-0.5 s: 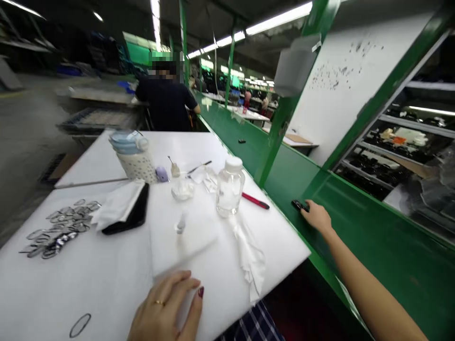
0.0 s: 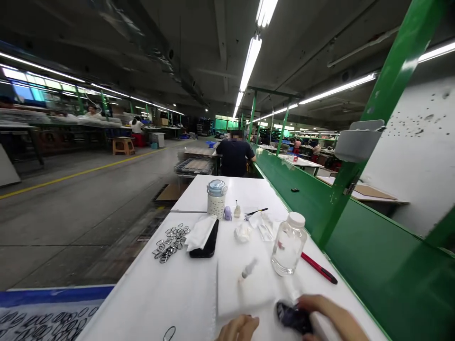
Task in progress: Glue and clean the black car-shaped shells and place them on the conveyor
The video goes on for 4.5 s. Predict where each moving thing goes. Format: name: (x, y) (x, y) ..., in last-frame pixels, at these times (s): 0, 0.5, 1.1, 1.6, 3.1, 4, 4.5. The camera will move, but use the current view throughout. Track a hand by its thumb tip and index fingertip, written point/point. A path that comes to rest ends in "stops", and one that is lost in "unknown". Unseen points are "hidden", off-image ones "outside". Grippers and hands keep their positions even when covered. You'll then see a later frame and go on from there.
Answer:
black car-shaped shell: (344, 320) outside outside outside outside outside outside
glue syringe: (248, 270) (248, 269) (258, 265) (329, 340) outside (256, 264) (256, 264)
white wiping cloth: (323, 328) (323, 328) (323, 328) (323, 328) (323, 328) (323, 328) outside

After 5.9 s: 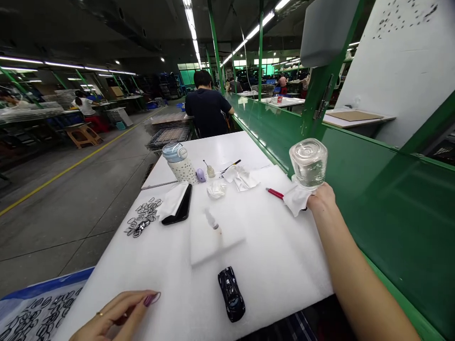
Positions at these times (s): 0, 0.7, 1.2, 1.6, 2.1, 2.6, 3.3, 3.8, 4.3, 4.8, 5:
white wiping cloth: (297, 197) (299, 198) (279, 159) (279, 185) (285, 237) (222, 308) (199, 320) (286, 287) (256, 293) stops
clear bottle with white cap: (309, 166) (308, 165) (268, 186) (260, 191) stops
small black-rimmed oval window piece: hidden hidden (198, 310) (198, 315) (198, 317) (188, 320) (190, 317) (225, 304) hidden hidden hidden
right hand: (320, 159)/(303, 164) (324, 164)/(308, 165) (278, 170)/(284, 153) (292, 165)/(295, 173) (303, 233)/(304, 249) (213, 312)/(216, 312) (214, 330)/(199, 320) (284, 272)/(279, 266) (250, 293)/(243, 294) stops

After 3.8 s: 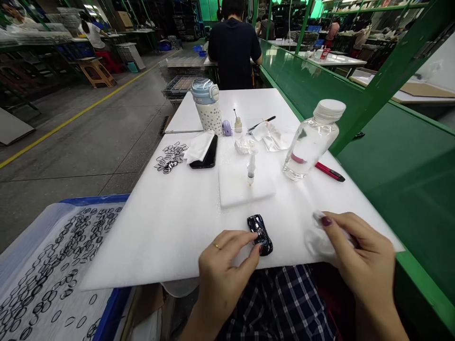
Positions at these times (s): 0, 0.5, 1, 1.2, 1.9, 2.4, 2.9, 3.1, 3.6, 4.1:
white wiping cloth: (320, 237) (282, 237) (283, 238) (283, 237) (285, 233) (269, 233) (274, 256) (320, 220) stops
left hand: (258, 247)/(260, 239) (259, 242)/(258, 225) (256, 242)/(260, 224) (255, 241)/(260, 223) (263, 250)/(265, 225) (259, 244)/(262, 227) stops
right hand: (316, 225)/(311, 219) (275, 236)/(267, 236) (271, 236)/(267, 234) (272, 235)/(267, 237) (289, 236)/(282, 230) (277, 238)/(267, 230) (288, 256)/(275, 249) (310, 223)/(307, 208) (278, 249)/(269, 241) (284, 250)/(272, 238)

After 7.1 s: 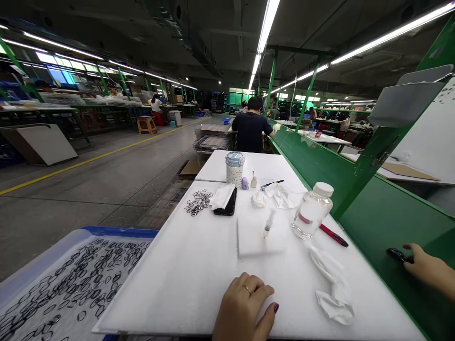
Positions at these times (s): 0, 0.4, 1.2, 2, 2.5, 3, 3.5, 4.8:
black car-shaped shell: hidden (330, 256) (279, 296) (284, 292) (282, 290) (284, 291) (284, 291) (284, 296)
glue syringe: (269, 224) (269, 224) (280, 224) (339, 278) (331, 279) (330, 283) (332, 284) (277, 228)
left hand: (268, 307)/(276, 296) (269, 304)/(272, 271) (279, 324)/(280, 279) (290, 305)/(289, 287) (289, 304)/(288, 287) (291, 303)/(289, 289) (291, 305)/(289, 287) (290, 315)/(285, 282)

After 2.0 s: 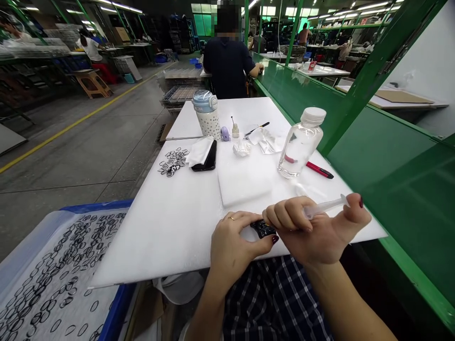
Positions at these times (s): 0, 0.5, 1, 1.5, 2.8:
glue syringe: (318, 208) (310, 211) (308, 216) (310, 217) (254, 173)
right hand: (363, 190)/(312, 230) (349, 192)/(306, 231) (349, 197)/(307, 237) (350, 199)/(305, 236) (272, 148)/(249, 165)

